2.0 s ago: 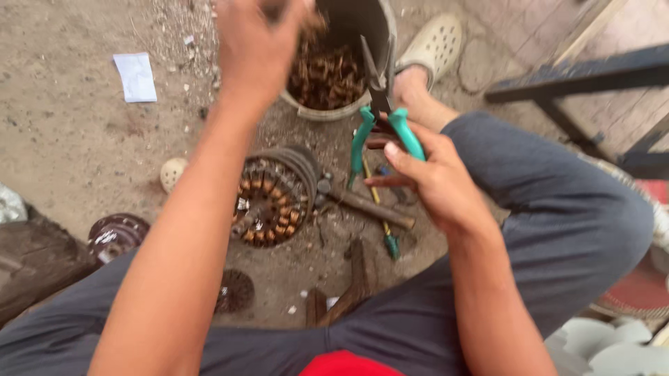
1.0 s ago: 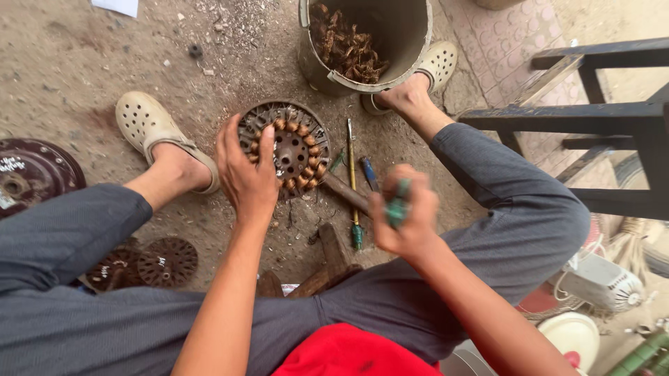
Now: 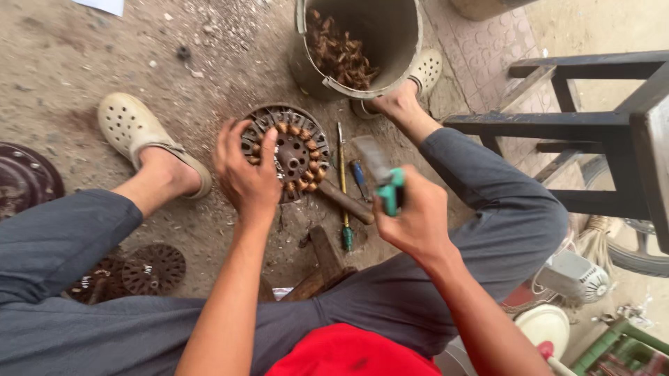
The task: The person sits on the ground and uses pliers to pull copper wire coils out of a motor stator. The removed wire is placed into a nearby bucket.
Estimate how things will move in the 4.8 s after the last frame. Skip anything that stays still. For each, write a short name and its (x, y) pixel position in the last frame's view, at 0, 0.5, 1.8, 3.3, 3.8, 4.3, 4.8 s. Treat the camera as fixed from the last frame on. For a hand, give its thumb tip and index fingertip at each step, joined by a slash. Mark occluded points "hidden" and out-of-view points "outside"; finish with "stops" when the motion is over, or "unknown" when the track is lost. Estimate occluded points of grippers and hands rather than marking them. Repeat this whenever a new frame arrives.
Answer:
teal-handled long-nose pliers: (389, 186) (365, 191) (349, 209) (360, 215) (355, 197) (360, 206) (359, 195)
left hand: (273, 133)/(246, 125) (273, 133)/(250, 128) (275, 134)/(252, 127) (274, 127)/(251, 122) (285, 131)/(256, 116) (280, 133)/(247, 112) (279, 132)/(246, 110)
right hand: (375, 199)/(386, 188) (368, 203)/(372, 185) (367, 219)/(357, 200) (354, 229)/(354, 219) (356, 203)/(350, 182) (357, 230)/(354, 214) (361, 203)/(365, 188)

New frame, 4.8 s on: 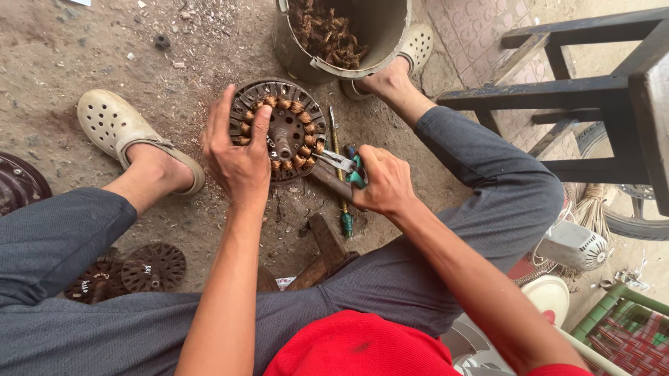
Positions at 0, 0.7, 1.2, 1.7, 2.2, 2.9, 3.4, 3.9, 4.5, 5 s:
teal-handled long-nose pliers: (355, 170) (362, 161) (362, 161) (361, 170) (356, 177) (382, 233) (384, 290) (399, 303) (364, 178) (347, 189)
motor stator with copper coils: (278, 133) (276, 136) (278, 131) (281, 132) (281, 140) (289, 169) (284, 213) (250, 214) (201, 174) (259, 115)
left hand: (267, 109)/(231, 89) (266, 108)/(220, 97) (272, 106)/(226, 97) (271, 107)/(229, 95) (270, 110)/(228, 101) (217, 136)/(241, 138) (128, 179)/(192, 175) (1, 219)/(106, 189) (125, 149)/(163, 138) (250, 58)/(245, 65)
right hand: (358, 179)/(361, 163) (353, 174)/(370, 165) (353, 181)/(359, 165) (365, 195)/(372, 189) (355, 188)/(358, 182) (368, 242)/(353, 241) (372, 319)/(355, 268) (387, 328)/(373, 256) (373, 186)/(367, 151) (344, 201)/(336, 171)

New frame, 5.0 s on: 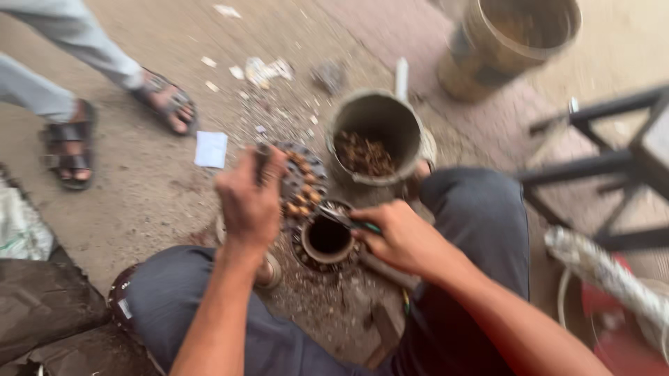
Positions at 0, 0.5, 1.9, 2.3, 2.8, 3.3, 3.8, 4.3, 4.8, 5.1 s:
teal-handled long-nose pliers: (361, 225) (352, 211) (367, 237) (350, 273) (350, 306) (354, 249) (364, 286) (334, 321) (332, 318) (351, 308)
motor stator with copper coils: (290, 183) (281, 176) (279, 181) (281, 182) (278, 197) (257, 209) (236, 195) (237, 199) (242, 198) (248, 195)
left hand: (278, 154)/(280, 160) (270, 127)/(274, 145) (226, 156)/(250, 160) (172, 177)/(212, 179) (178, 183)/(192, 225) (203, 177)/(204, 213) (151, 174)/(160, 213) (152, 170)/(168, 213) stops
right hand: (358, 232)/(352, 214) (344, 214)/(346, 203) (368, 268)/(356, 252) (420, 318)/(303, 278) (393, 362)/(327, 312) (370, 288)/(348, 233) (375, 321)/(354, 263) (361, 338)/(321, 347) (377, 333)/(304, 339) (419, 349)/(304, 321)

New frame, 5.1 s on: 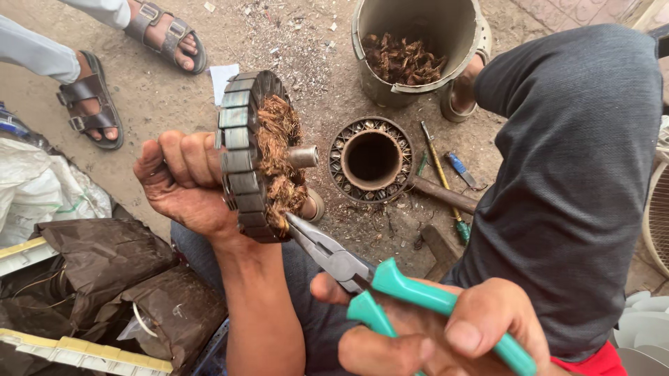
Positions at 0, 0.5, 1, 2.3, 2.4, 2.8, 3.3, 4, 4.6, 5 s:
teal-handled long-nose pliers: (371, 287) (374, 241) (375, 247) (383, 256) (388, 258) (382, 278) (378, 272) (350, 262) (359, 247) (371, 229)
motor stator with copper coils: (259, 157) (279, 155) (285, 169) (282, 154) (282, 156) (284, 154) (289, 153) (263, 142) (268, 155) (271, 160)
left hand: (143, 146)/(179, 188) (191, 147)/(215, 182) (184, 130)/(201, 171) (167, 132)/(196, 178) (168, 131)/(196, 178) (167, 132)/(199, 179) (168, 134)/(200, 181) (150, 142)/(181, 178) (151, 162)/(184, 195) (180, 156)/(199, 193)
right hand: (453, 341)/(323, 298) (384, 275)/(357, 206) (413, 323)/(353, 235) (456, 330)/(341, 305) (444, 342)/(346, 301) (464, 354)/(353, 306) (442, 320)/(354, 326) (389, 237)/(372, 293) (363, 259)/(324, 255) (380, 261)/(361, 216)

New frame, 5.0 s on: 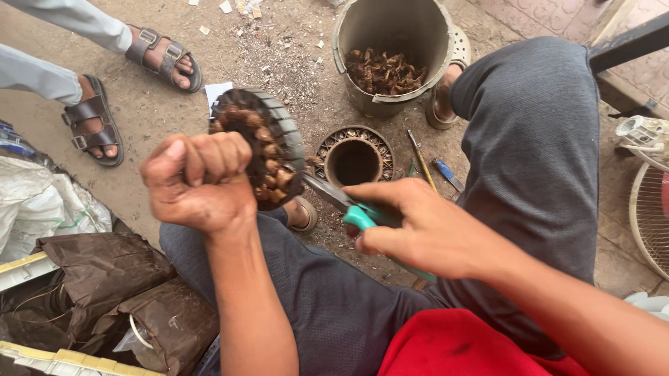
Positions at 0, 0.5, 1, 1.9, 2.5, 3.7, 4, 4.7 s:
teal-handled long-nose pliers: (358, 213) (365, 190) (371, 215) (366, 211) (350, 199) (382, 220) (377, 217) (378, 212)
motor stator with copper coils: (257, 148) (259, 144) (254, 143) (249, 132) (258, 134) (264, 150) (255, 154) (250, 163)
left hand: (168, 145)/(189, 181) (223, 138)/(229, 139) (206, 137)/(228, 155) (148, 126)/(175, 163) (144, 133)/(180, 173) (202, 123)/(221, 160) (218, 122)/(239, 153) (260, 127)/(279, 162)
right hand: (366, 241)/(348, 202) (380, 216)/(372, 180) (352, 213)/(373, 231) (381, 239)/(345, 179) (374, 227)/(338, 168) (383, 242)/(371, 191) (375, 239)/(365, 197) (357, 236)/(386, 231)

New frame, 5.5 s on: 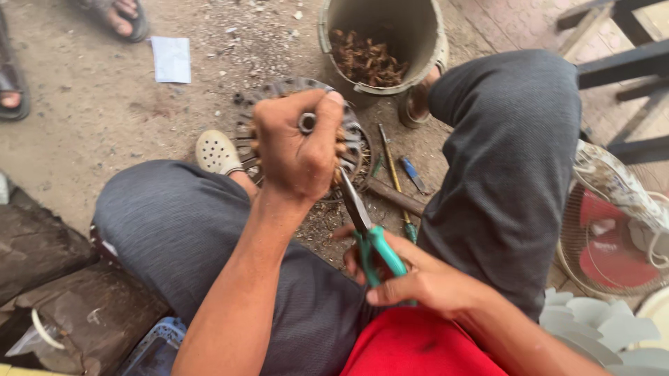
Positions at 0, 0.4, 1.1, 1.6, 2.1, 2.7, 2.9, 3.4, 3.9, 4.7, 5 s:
teal-handled long-nose pliers: (369, 235) (375, 221) (347, 246) (347, 142) (389, 217) (400, 203) (409, 212) (393, 239) (394, 220) (391, 231) (366, 243)
motor stator with copper coils: (298, 138) (287, 139) (293, 101) (303, 53) (318, 106) (304, 129) (300, 129) (302, 100) (319, 101) (287, 109) (321, 86)
left hand: (334, 95)/(339, 127) (328, 93)/(323, 134) (166, 70)/(194, 127) (173, 33)/(210, 85) (338, 59)/(343, 100) (365, 69)/(357, 106) (361, 78)/(353, 121) (301, 78)/(307, 134) (269, 64)/(282, 112) (309, 77)/(312, 130) (215, 58)/(236, 110)
right hand: (372, 299)/(337, 237) (375, 261)/(375, 236) (412, 355)/(351, 289) (443, 222)/(374, 202) (417, 280)/(356, 244) (398, 222)/(407, 193) (416, 248)/(417, 227) (414, 316)/(401, 268) (449, 296)/(400, 258) (398, 288)/(384, 251) (406, 330)/(367, 265)

